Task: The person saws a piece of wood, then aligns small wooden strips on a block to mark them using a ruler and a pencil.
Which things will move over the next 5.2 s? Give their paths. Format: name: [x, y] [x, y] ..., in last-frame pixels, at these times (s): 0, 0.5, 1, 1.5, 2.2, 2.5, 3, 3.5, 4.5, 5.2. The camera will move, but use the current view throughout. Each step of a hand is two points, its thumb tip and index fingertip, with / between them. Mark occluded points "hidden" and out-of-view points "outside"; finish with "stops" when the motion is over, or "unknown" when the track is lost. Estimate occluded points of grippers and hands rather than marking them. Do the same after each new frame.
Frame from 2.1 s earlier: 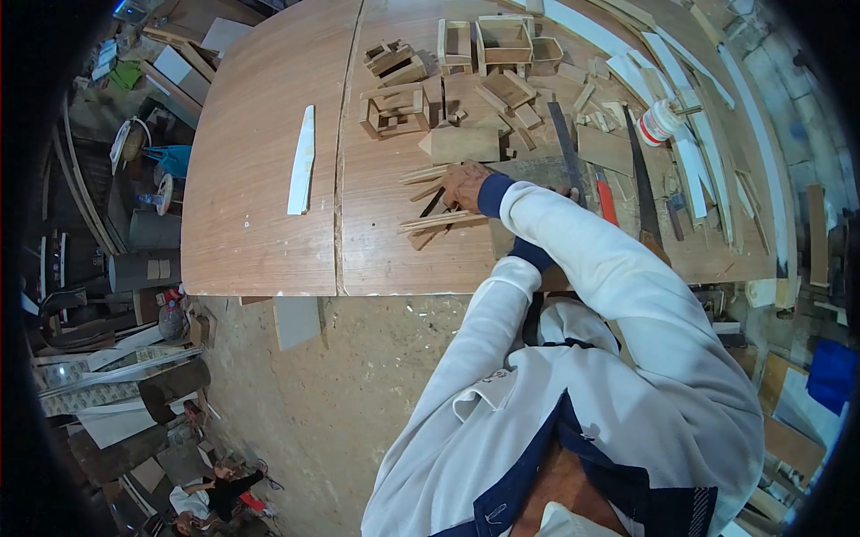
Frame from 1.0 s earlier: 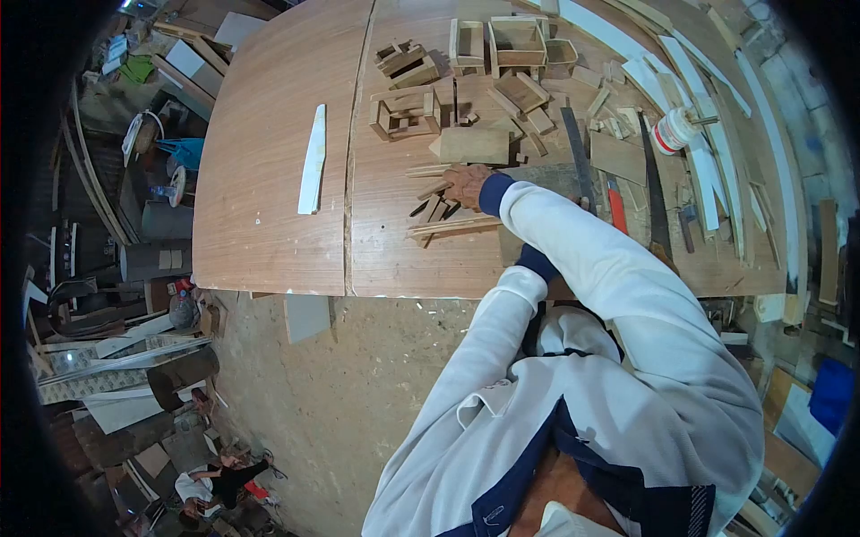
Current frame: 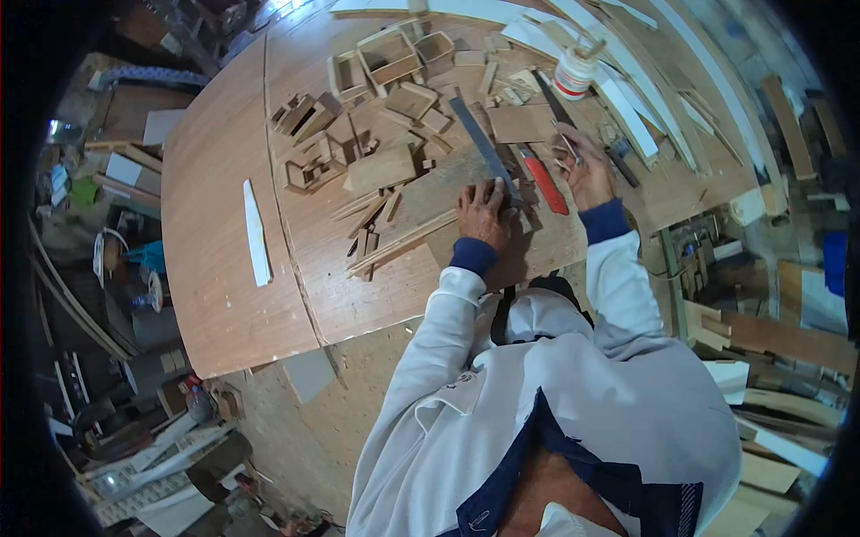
pencil: [570, 149] [567, 201] [549, 198] [553, 202] [543, 198] [554, 199] [543, 197] [543, 197] [511, 175] [395, 208]
right hand: [570, 143]/[559, 129] [560, 188]/[550, 190] [540, 188]/[533, 187] [540, 195]/[537, 194] [538, 188]/[532, 186] [543, 189]/[539, 188] [537, 189]/[532, 186] [539, 189]/[534, 186] [509, 170]/[497, 166] [392, 207]/[387, 196]

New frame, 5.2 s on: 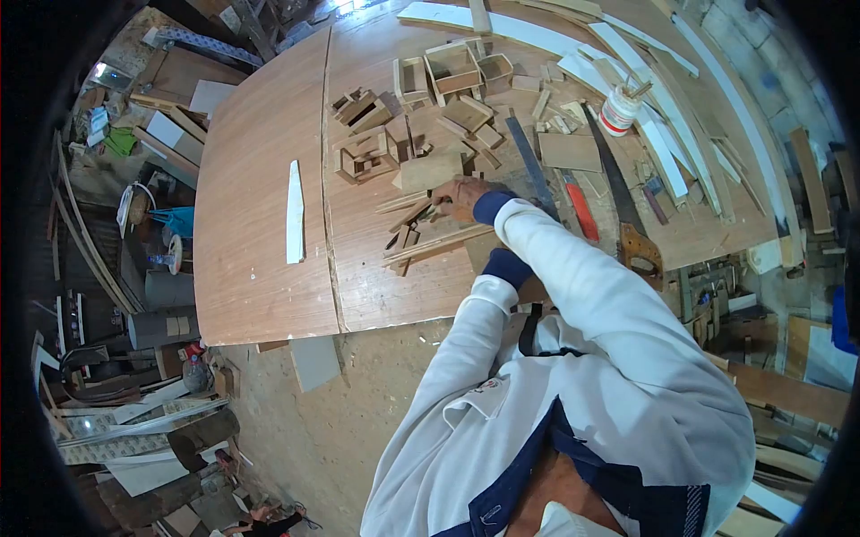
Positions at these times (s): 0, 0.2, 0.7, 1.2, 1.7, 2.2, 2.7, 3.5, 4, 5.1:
hand saw with wooden handle: [622, 201] [622, 201] [622, 201] [622, 201] [622, 201] [622, 201] [622, 201] [622, 201] [626, 208] [600, 287]
metal try square: [532, 166] [531, 163] [533, 173] [542, 172] [665, 196] [680, 177] stops
red utility knife: [580, 208] [580, 208] [580, 208] [580, 208] [580, 208] [580, 208] [580, 208] [591, 188] [586, 203] [586, 203]
bundle of thin wooden strips: [457, 238] [459, 237] [464, 233] [466, 235] [472, 233] [478, 233] [487, 233] [478, 233] [476, 234] [467, 232]
left hand: [540, 231]/[532, 206] [538, 237]/[532, 213] [545, 226]/[534, 208] [546, 228]/[535, 209] [529, 224]/[528, 207] [532, 218]/[528, 203] [539, 219]/[537, 205] [539, 219]/[535, 205] [542, 221]/[540, 201] [540, 210]/[532, 195]
right hand: [439, 208]/[435, 198] [456, 185]/[452, 170] [581, 201]/[580, 202] [558, 211]/[555, 225] [664, 241]/[655, 245] [681, 210]/[675, 217] [665, 206]/[667, 206] [588, 192]/[600, 192] [637, 283]/[643, 264] [617, 355]/[628, 346]

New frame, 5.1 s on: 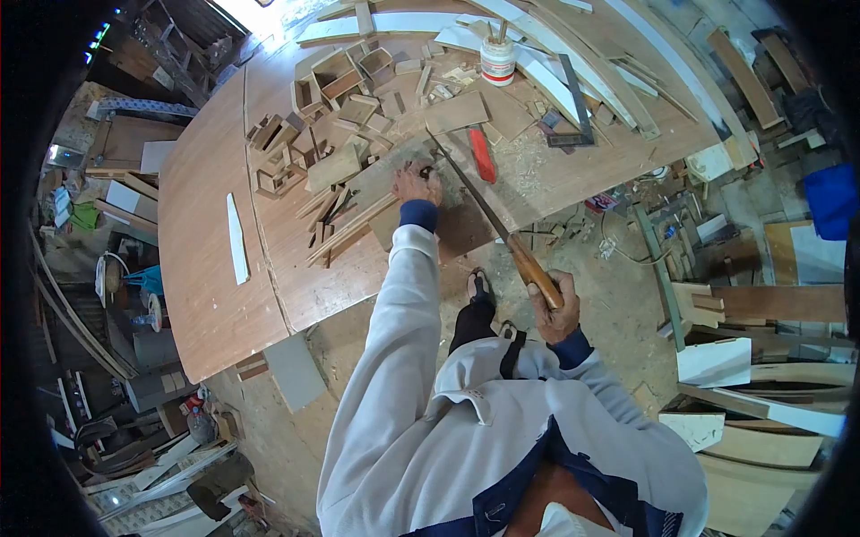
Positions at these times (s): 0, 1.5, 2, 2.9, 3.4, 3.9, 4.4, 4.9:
hand saw with wooden handle: [497, 224] [498, 241] [491, 227] [494, 234] [500, 244] [492, 230] [486, 222] [483, 221]
right hand: [533, 287]/[547, 277] [527, 301]/[538, 278] [521, 287]/[528, 265] [522, 298]/[529, 277] [531, 303]/[540, 281] [520, 285]/[526, 266] [515, 281]/[521, 260] [511, 276]/[519, 252]

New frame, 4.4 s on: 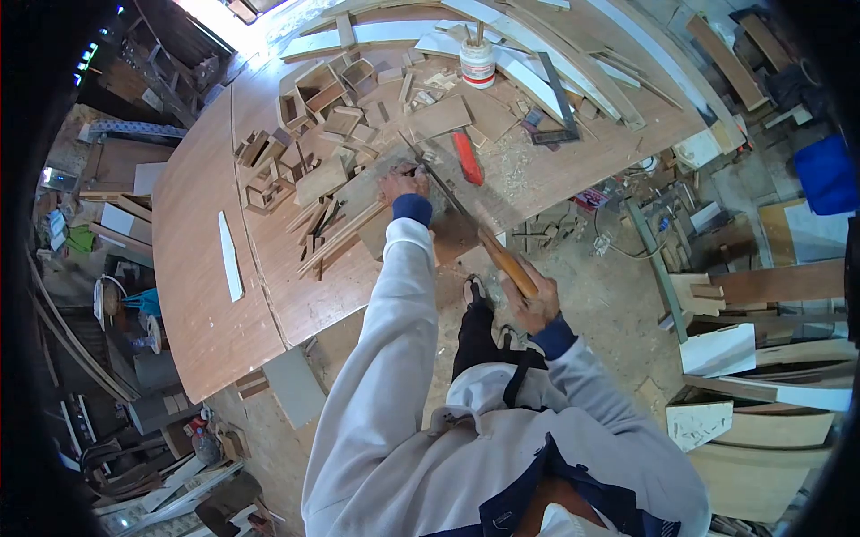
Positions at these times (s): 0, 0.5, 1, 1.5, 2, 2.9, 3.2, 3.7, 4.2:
hand saw with wooden handle: [473, 223] [470, 222] [485, 247] [486, 243] [472, 226] [480, 238] [473, 230] [468, 222] [484, 243]
left hand: [423, 171]/[417, 170] [425, 176]/[415, 170] [423, 190]/[411, 172] [423, 191]/[409, 170] [418, 184]/[415, 170] stops
right hand: [506, 280]/[511, 258] [502, 275]/[508, 250] [521, 310]/[528, 286] [521, 305]/[526, 278] [507, 288]/[511, 260] [512, 297]/[516, 272] [509, 288]/[514, 262] [503, 282]/[508, 257] [520, 305]/[526, 280]

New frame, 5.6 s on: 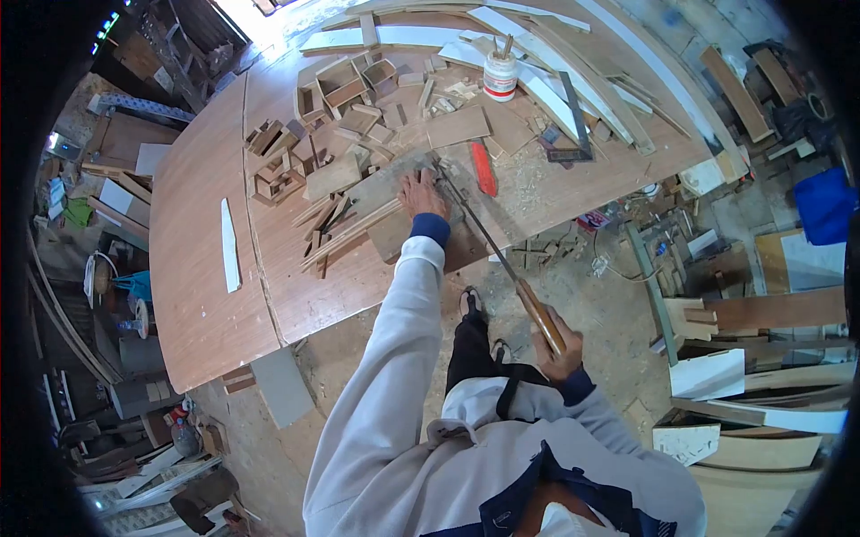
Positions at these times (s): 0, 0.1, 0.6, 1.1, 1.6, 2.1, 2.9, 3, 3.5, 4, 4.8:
hand saw with wooden handle: [508, 268] [490, 237] [480, 223] [483, 228] [493, 243] [506, 263] [478, 218] [478, 217] [511, 272] [514, 273] [482, 220]
right hand: [535, 330]/[546, 305] [518, 296]/[528, 270] [509, 283]/[516, 258] [509, 286]/[519, 260] [524, 304]/[533, 277] [527, 323]/[540, 295] [505, 271]/[511, 249] [503, 271]/[510, 248] [539, 336]/[548, 314] [539, 334]/[552, 310] [506, 278]/[513, 256]

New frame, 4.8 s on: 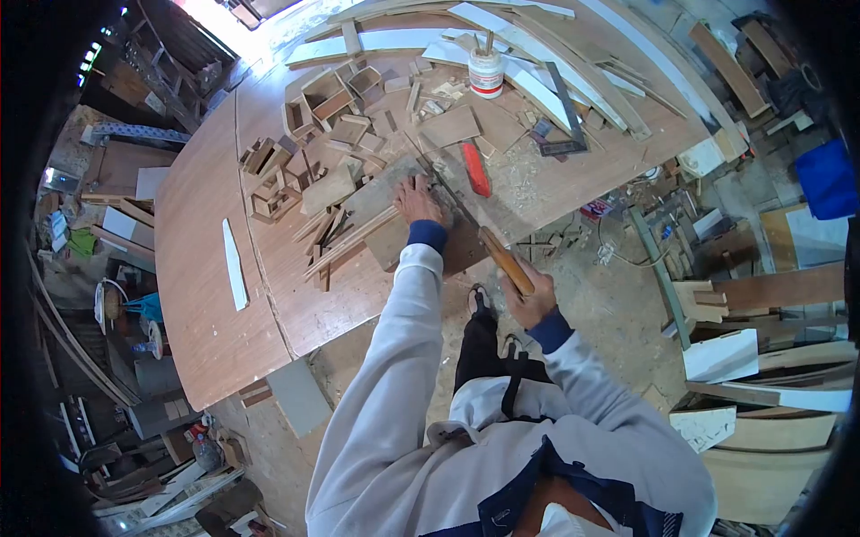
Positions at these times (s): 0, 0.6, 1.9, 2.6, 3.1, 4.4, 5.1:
hand saw with wooden handle: [476, 224] [493, 246] [473, 223] [506, 269] [510, 272] [507, 268] [478, 227]
right hand: [504, 281]/[510, 258] [523, 302]/[531, 279] [506, 280]/[512, 258] [534, 327]/[541, 302] [538, 336]/[548, 307] [542, 329]/[547, 304] [507, 281]/[512, 259]

